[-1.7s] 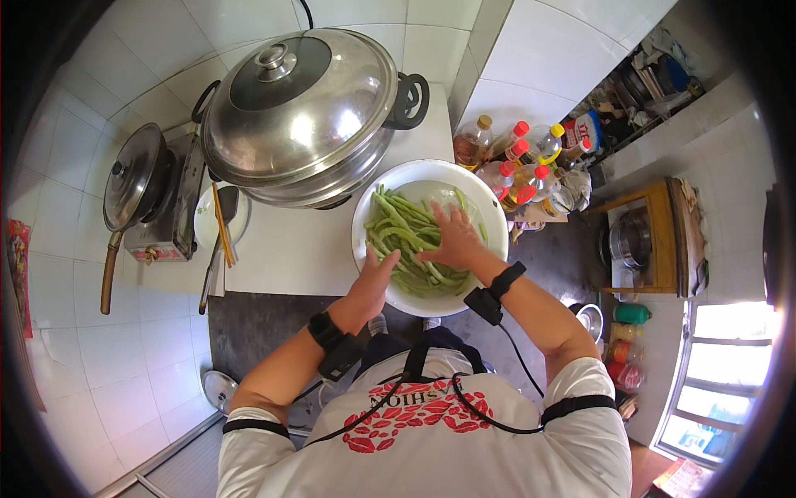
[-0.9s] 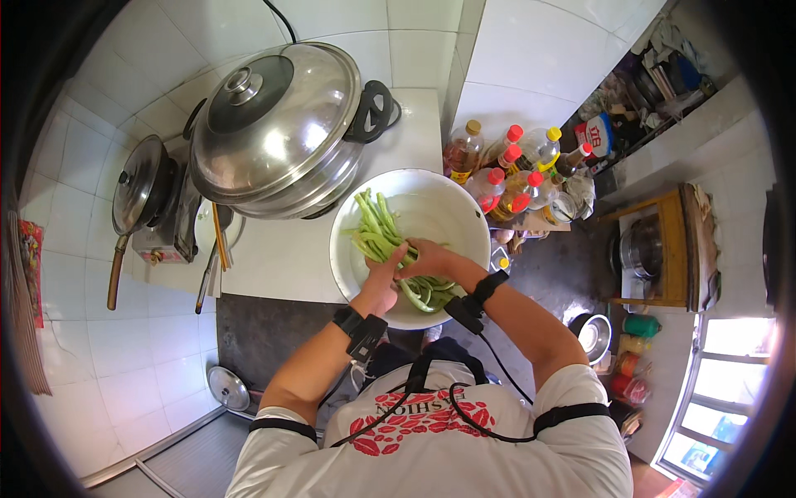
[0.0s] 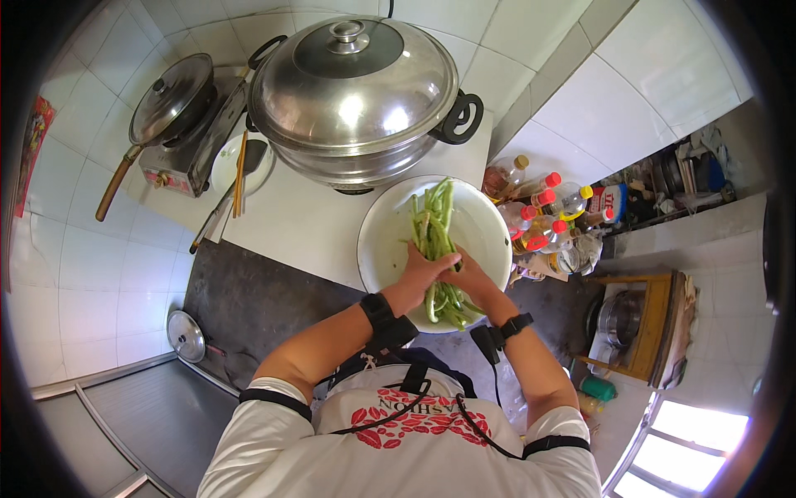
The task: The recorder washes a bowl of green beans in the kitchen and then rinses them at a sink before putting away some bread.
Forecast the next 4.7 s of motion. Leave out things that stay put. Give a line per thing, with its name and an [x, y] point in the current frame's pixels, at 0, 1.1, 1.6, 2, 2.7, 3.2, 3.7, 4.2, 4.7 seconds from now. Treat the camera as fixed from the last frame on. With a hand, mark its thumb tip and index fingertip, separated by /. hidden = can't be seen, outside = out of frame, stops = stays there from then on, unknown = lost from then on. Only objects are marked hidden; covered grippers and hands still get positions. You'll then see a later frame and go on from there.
bunch of long green beans: [437, 249] [455, 234] [453, 221] [452, 237] [451, 249] [403, 242] [343, 253] [328, 256] [326, 244]
left hand: [456, 257]/[432, 238] [467, 255]/[443, 210] [467, 241]/[461, 209] [459, 239]/[456, 209] [458, 250]/[458, 217] [409, 259]/[410, 222] [341, 265]/[360, 235] [316, 267]/[334, 212] [312, 258]/[321, 198]
right hand: [438, 275]/[447, 243] [443, 275]/[475, 230] [436, 281]/[476, 236] [473, 263]/[482, 236] [468, 269]/[472, 255] [465, 271]/[467, 261] [427, 238]/[422, 223] [385, 280]/[379, 268] [448, 246]/[444, 244]

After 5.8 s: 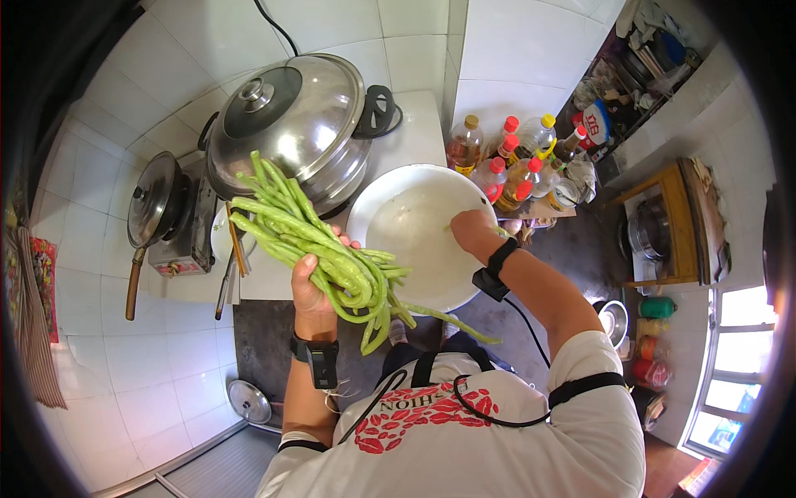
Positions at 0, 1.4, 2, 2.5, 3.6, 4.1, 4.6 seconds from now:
bunch of long green beans: [318, 249] [384, 198] [396, 218] [406, 231] [358, 275] [319, 286] [335, 284]
left hand: [312, 257]/[324, 217] [392, 203]/[410, 186] [384, 209]/[398, 189] [382, 219]/[404, 201] [326, 272]/[340, 242] [287, 289]/[305, 250] [290, 272]/[324, 228]
right hand: [465, 232]/[465, 232] [373, 221]/[407, 156] [410, 197]/[406, 167] [423, 208]/[416, 189] [440, 203]/[438, 204] [432, 278]/[429, 273] [409, 280]/[402, 279]

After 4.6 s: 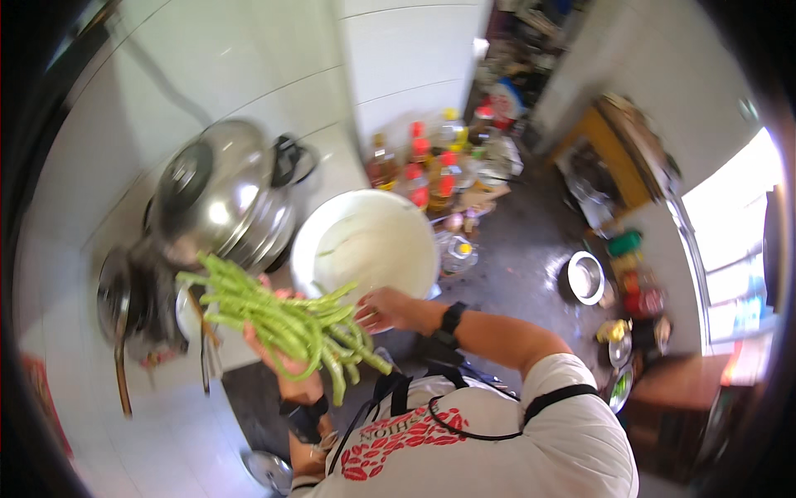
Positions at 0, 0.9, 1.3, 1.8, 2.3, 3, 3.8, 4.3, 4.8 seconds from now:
bunch of long green beans: [289, 324] [579, 276] [631, 292] [661, 321] [673, 335] [664, 320] [628, 343] [616, 346] [615, 343]
left hand: [246, 324]/[264, 278] [579, 257]/[588, 245] [635, 271]/[636, 275] [671, 310]/[669, 316] [680, 327]/[675, 333] [668, 316]/[662, 325] [633, 341]/[629, 345] [623, 342]/[619, 345] [624, 339]/[613, 333]
right hand: [363, 303]/[358, 305] [612, 276]/[605, 273] [645, 299]/[644, 298] [663, 336]/[661, 338] [671, 349]/[671, 351] [665, 336]/[663, 336] [629, 352]/[623, 352] [616, 354]/[612, 352] [612, 359]/[609, 361]

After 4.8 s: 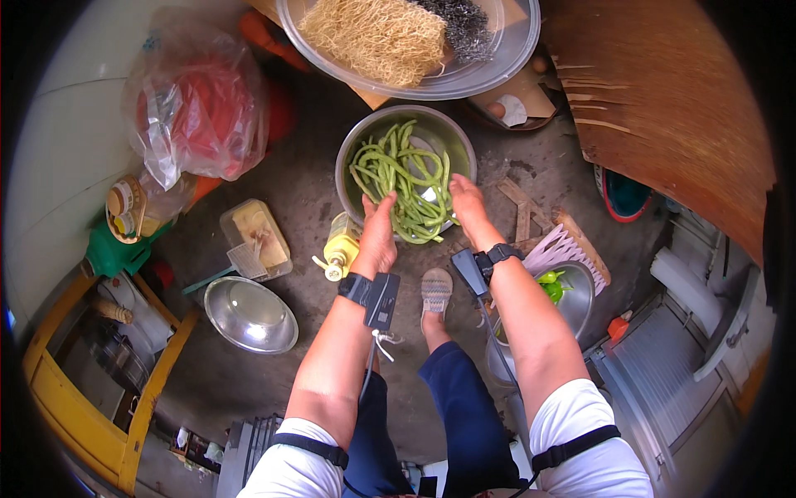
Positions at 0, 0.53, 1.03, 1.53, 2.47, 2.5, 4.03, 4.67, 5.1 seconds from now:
bunch of long green beans: [402, 181] [405, 182] [448, 191] [442, 358] outside outside [712, 360] [712, 350] [714, 349]
stainless steel bowl: [405, 171] [405, 171] [453, 187] [454, 390] outside outside [716, 362] [720, 354] [724, 353]
chrome faucet handle: [736, 341] [736, 341] [736, 341] [736, 341] [736, 341] [736, 341] [736, 341] [737, 328] [736, 324]
left hand: [393, 192]/[368, 195] [366, 314]/[370, 293] [331, 405]/[336, 390] outside/[302, 476] outside outside [710, 365]/[710, 360] [707, 357]/[706, 354] [711, 352]/[706, 350]
right hand: [453, 180]/[453, 174] [461, 191]/[464, 188] [514, 197]/[513, 192] [534, 368]/[529, 361] outside outside [705, 383]/[703, 378] [734, 329]/[738, 322] [736, 323]/[735, 321]

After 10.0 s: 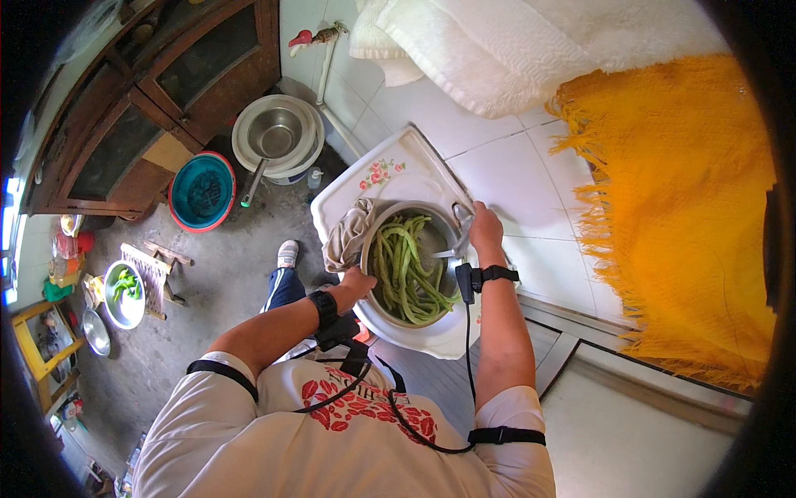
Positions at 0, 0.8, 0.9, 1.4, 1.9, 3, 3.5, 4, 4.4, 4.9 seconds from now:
bunch of long green beans: [408, 269] [406, 269] [405, 272] [396, 311] [360, 263] [289, 225] [340, 222] [342, 230] stops
stainless steel bowl: [412, 264] [411, 266] [409, 269] [399, 306] [364, 261] [289, 217] [347, 224] [350, 227] [351, 232] [350, 234]
left hand: [374, 281]/[372, 281] [374, 280]/[371, 280] [372, 280]/[369, 281] [349, 317]/[350, 308] [291, 271]/[293, 265] [220, 250]/[225, 244] [283, 247]/[286, 240] [293, 244]/[295, 245] [287, 263]/[291, 252] [283, 263]/[289, 255]
right hand: [479, 218]/[477, 204] [460, 236]/[473, 217] [463, 265]/[477, 249] [451, 330]/[440, 325] [438, 298]/[424, 294] [422, 199]/[426, 197] [354, 248]/[379, 223] [351, 243]/[348, 205] [359, 238]/[354, 206] [348, 236]/[342, 205]

